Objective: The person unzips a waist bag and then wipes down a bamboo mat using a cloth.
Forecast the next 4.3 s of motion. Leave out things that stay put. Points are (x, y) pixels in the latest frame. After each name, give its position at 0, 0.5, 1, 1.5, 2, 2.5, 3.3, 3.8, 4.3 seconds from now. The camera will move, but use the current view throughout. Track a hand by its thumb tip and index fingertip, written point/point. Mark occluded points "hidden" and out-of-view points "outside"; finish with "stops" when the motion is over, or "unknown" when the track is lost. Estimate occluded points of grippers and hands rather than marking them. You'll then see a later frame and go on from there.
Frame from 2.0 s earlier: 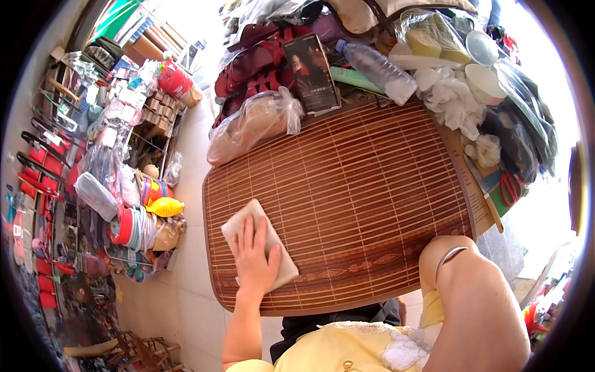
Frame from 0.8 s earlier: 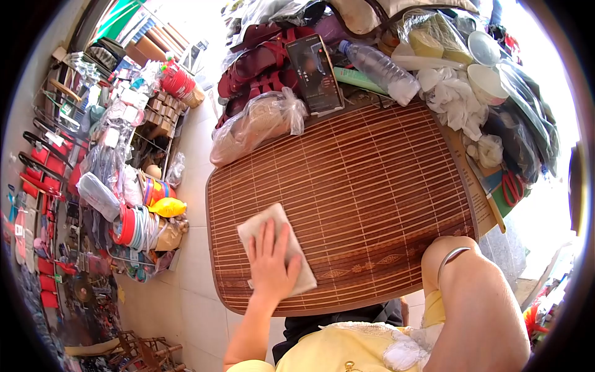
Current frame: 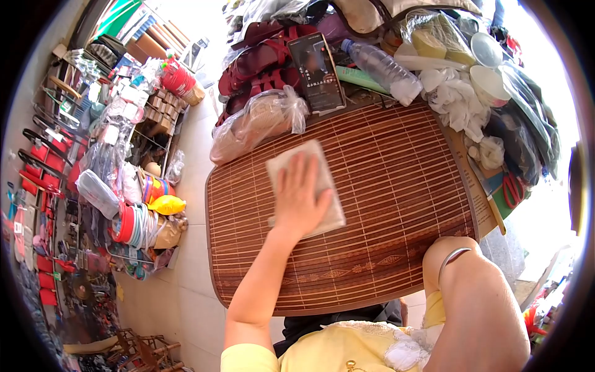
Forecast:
folded beige cleaning cloth: (306, 189) (285, 252) (373, 215) (263, 214) (346, 236) (272, 220) (309, 246) (326, 241) (326, 241)
left hand: (326, 189)/(311, 156) (305, 256)/(285, 222) (397, 230)/(399, 188) (279, 214)/(261, 185) (369, 252)/(370, 210) (290, 222)/(275, 192) (332, 254)/(320, 216) unknown

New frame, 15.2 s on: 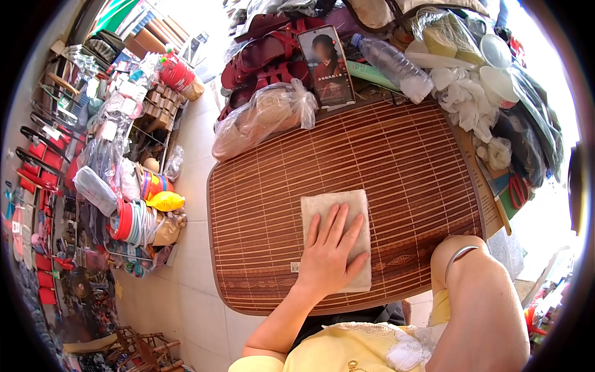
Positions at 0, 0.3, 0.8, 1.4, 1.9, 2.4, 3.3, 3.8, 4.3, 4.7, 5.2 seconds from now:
folded beige cleaning cloth: (337, 242) (337, 242) (278, 207) (407, 249) (271, 228) (362, 272) (350, 252) (290, 241) (355, 240) (341, 232) (296, 233)

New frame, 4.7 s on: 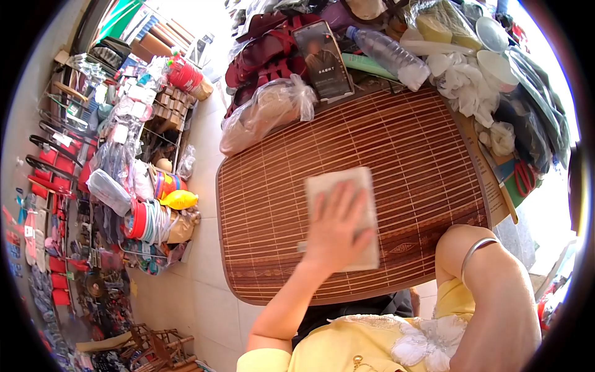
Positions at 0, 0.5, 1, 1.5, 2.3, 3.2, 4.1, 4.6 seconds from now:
folded beige cleaning cloth: (341, 219) (298, 222) (407, 191) (249, 234) (351, 187) (300, 213) (300, 213) (296, 217)
left hand: (366, 232)/(360, 192) (320, 224)/(306, 191) (428, 207)/(429, 165) (264, 226)/(244, 203) (372, 194)/(367, 157) (266, 341)/(276, 326) outside (310, 218)/(295, 186)
right hand: (495, 310)/(493, 350) outside (503, 317)/(494, 352) unknown

